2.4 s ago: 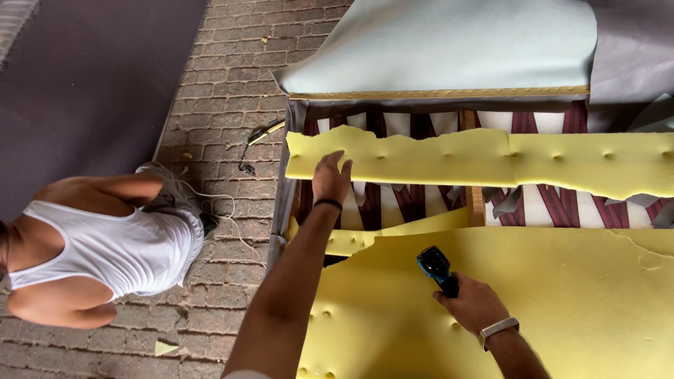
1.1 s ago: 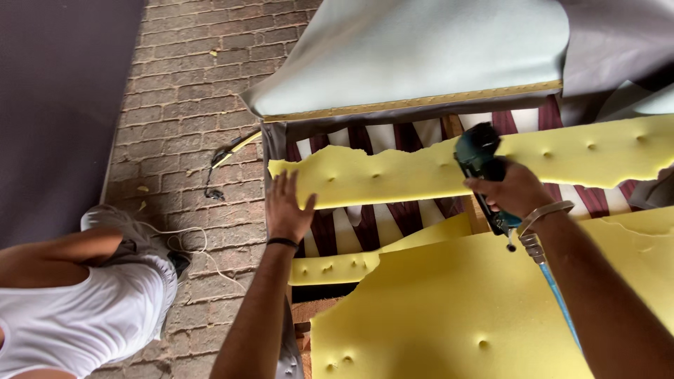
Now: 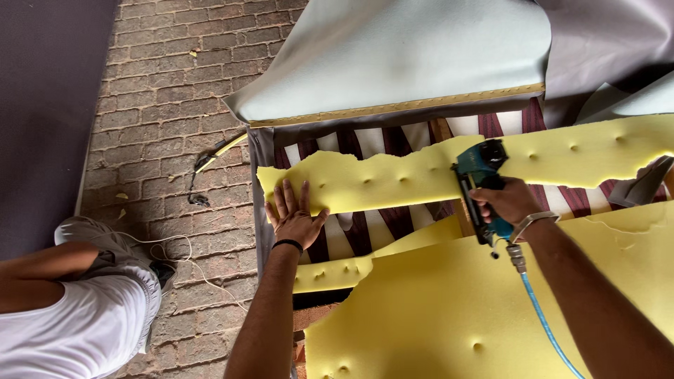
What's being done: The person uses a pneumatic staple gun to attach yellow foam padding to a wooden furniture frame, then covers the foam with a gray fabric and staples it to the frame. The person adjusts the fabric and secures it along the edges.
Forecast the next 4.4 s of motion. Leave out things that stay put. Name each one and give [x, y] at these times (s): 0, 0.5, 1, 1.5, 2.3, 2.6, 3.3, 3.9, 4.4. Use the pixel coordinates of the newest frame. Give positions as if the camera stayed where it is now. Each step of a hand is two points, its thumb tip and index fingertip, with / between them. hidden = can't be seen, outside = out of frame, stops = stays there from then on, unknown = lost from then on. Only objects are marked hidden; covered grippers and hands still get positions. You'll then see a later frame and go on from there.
blue pneumatic staple gun: [481, 184] [484, 187] [484, 161] [444, 140] [444, 140] [444, 140] [444, 140] [444, 140] hidden
gray upholstery fabric sheet: [463, 55] [463, 55] [463, 55] [463, 55] [477, 24] [481, 34] [483, 100] [494, 99] [602, 124]
left hand: [328, 212]/[306, 182] [329, 212]/[306, 182] [328, 211]/[304, 182] [301, 167]/[292, 158] [317, 154]/[319, 155] [328, 77]/[298, 65] [342, 223]/[340, 218] [365, 62]/[371, 55] [542, 259]/[555, 243]
right hand: [472, 194]/[477, 199] [474, 198]/[480, 203] [469, 177]/[474, 166] [430, 189]/[441, 148] [419, 207]/[434, 147] [415, 208]/[433, 147] [415, 203]/[418, 165] [418, 195]/[409, 172] [416, 206]/[408, 183]

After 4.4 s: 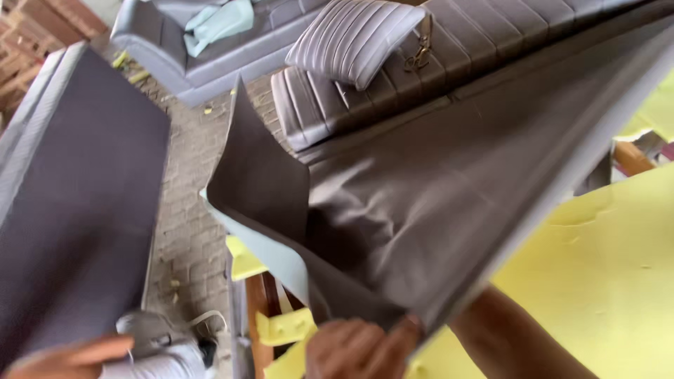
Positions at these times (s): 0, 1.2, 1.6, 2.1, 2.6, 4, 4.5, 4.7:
gray upholstery fabric sheet: [432, 195] [496, 282] [506, 303] [488, 357] outside [527, 344] [520, 348] [540, 366]
left hand: [393, 327]/[399, 311] outside outside/[468, 339] outside outside outside/[565, 373] outside/[559, 375] outside
right hand: [371, 265]/[366, 242] outside outside/[552, 355] outside outside outside/[554, 363] outside/[570, 373] outside/[577, 376]

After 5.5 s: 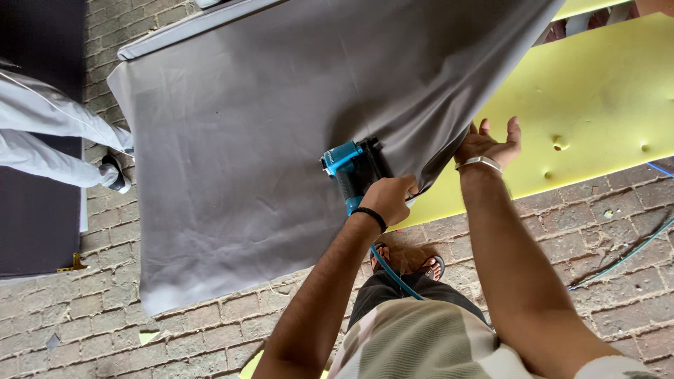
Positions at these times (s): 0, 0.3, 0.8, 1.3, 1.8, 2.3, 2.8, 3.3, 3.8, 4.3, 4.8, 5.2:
blue pneumatic staple gun: [354, 174] [354, 174] [354, 174] [354, 174] [354, 174] [354, 174] [354, 174] [354, 174] [354, 174] [354, 174] [398, 149] [434, 125]
gray upholstery fabric sheet: [305, 121] [306, 116] [299, 110] [384, 99] [452, 100] [523, 65] [604, 53] [563, 60] [600, 76] [470, 59] [444, 69] [447, 79]
left hand: [396, 205]/[412, 189] [393, 211]/[407, 198] [373, 211]/[384, 208] [415, 224]/[403, 199] [557, 172]/[564, 176] [575, 179]/[585, 176] [671, 174]/outside [649, 192]/[651, 188] [560, 230]/[553, 218] [387, 205]/[381, 206] [400, 189]/[406, 191] [494, 197]/[475, 188]
right hand: [515, 118]/[487, 112] [530, 104]/[505, 94] [588, 122]/[548, 95] [622, 127]/[588, 113] outside/[663, 83] outside outside outside outside [551, 218]/[539, 195] [402, 175]/[399, 149] [416, 151]/[408, 147]

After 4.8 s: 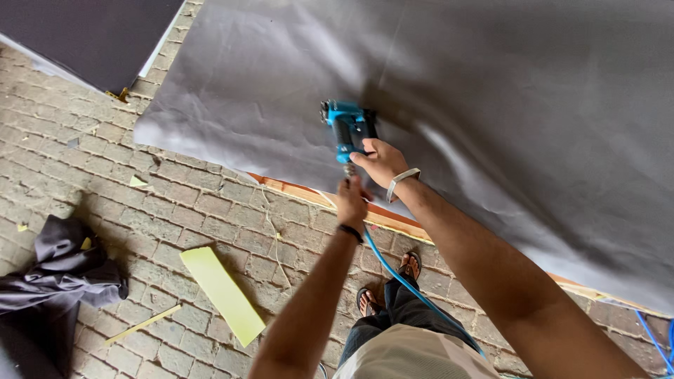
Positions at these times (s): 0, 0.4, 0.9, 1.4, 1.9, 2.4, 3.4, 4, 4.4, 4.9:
blue pneumatic staple gun: [349, 128] [375, 122] [576, 203] [553, 177] [553, 177] [553, 177] [567, 171] [402, 235] [393, 230] [376, 228]
gray upholstery fabric sheet: [432, 100] [421, 103] [409, 110] [394, 103] [371, 104] [382, 98] [371, 96] [379, 102] [373, 105] [369, 106]
left hand: [355, 175]/[361, 181] [410, 207]/[405, 199] [364, 208]/[371, 200] [367, 187]/[368, 187] [380, 193]/[382, 196] [393, 166]/[395, 167] [390, 200]/[413, 175] [387, 193]/[413, 169] [384, 192]/[415, 170] [383, 181]/[411, 170]
right hand: [352, 157]/[366, 142] [369, 143]/[371, 143] [547, 229]/[581, 205] [385, 211]/[398, 189] [407, 201]/[406, 201] [394, 204]/[393, 203] [540, 190]/[594, 176] [392, 249]/[401, 246] [379, 238]/[387, 243] [403, 240]/[384, 229]

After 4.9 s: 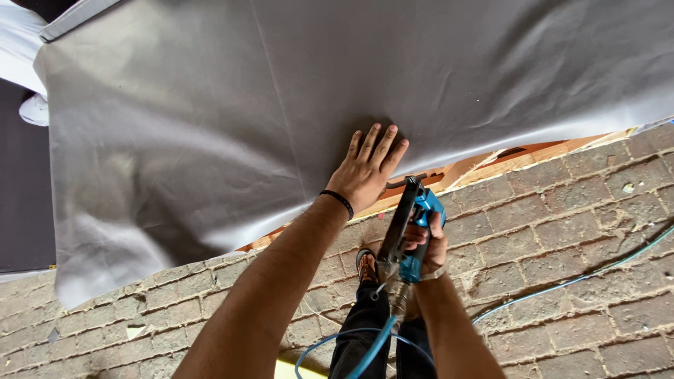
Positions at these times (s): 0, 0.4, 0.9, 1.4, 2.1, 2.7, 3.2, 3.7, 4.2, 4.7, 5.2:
blue pneumatic staple gun: [415, 226] [398, 218] [413, 186] [309, 132] [292, 113] stops
gray upholstery fabric sheet: [321, 100] [317, 101] [304, 92] [266, 95] [218, 128] [198, 126] [183, 107] [199, 105] [220, 101] [221, 90] [227, 90]
left hand: [381, 167]/[405, 139] [382, 166]/[404, 137] [380, 187]/[393, 142] [209, 230]/[229, 200] [146, 216]/[148, 210] [177, 237]/[178, 236] [171, 194]/[175, 170] [201, 212]/[202, 183] [200, 226]/[202, 191] [186, 217]/[192, 190] [192, 221]/[193, 189]
right hand: [438, 214]/[412, 214] [420, 208]/[386, 211] [421, 180]/[419, 178] [325, 149]/[322, 121] [199, 217]/[194, 209] [222, 217]/[220, 216] [204, 223]/[201, 225] [241, 224]/[240, 220] [246, 220]/[247, 220] [336, 139]/[353, 120] [328, 137]/[341, 102]

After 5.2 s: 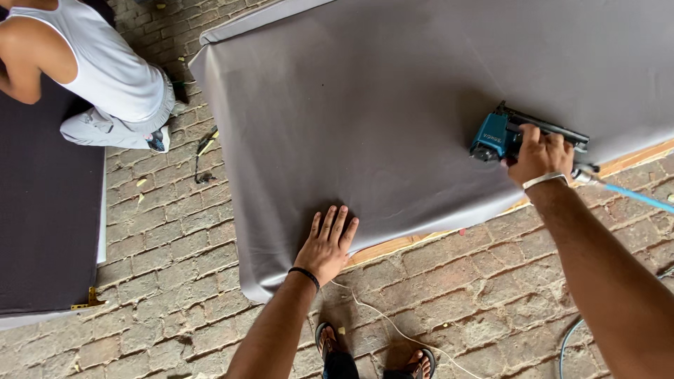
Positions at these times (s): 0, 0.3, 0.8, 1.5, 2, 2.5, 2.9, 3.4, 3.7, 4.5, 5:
blue pneumatic staple gun: [518, 139] [476, 197] [370, 303] [365, 295] [474, 254] [497, 247] [467, 259] [447, 267] [437, 268] [390, 280] [420, 289]
gray upholstery fabric sheet: [411, 116] [415, 115] [376, 144] [365, 152] [387, 138] [402, 127] [387, 122] [386, 130] [379, 132] [363, 144] [378, 130]
left hand: [348, 257]/[355, 220] [350, 249]/[359, 213] [343, 236]/[358, 207] [340, 236]/[355, 210] [388, 225]/[380, 187] [441, 228]/[457, 193] [423, 206]/[446, 179] [421, 203]/[448, 179] [420, 205]/[445, 180] [361, 229]/[380, 203] [351, 245]/[354, 205]
right hand: [503, 165]/[525, 130] [465, 215]/[489, 183] [397, 289]/[379, 292] [389, 283]/[369, 291] [459, 237]/[457, 234] [453, 230]/[466, 228] [435, 255]/[445, 264] [460, 268]/[437, 275] [448, 270]/[434, 290] [407, 273]/[380, 267] [424, 282]/[405, 285]

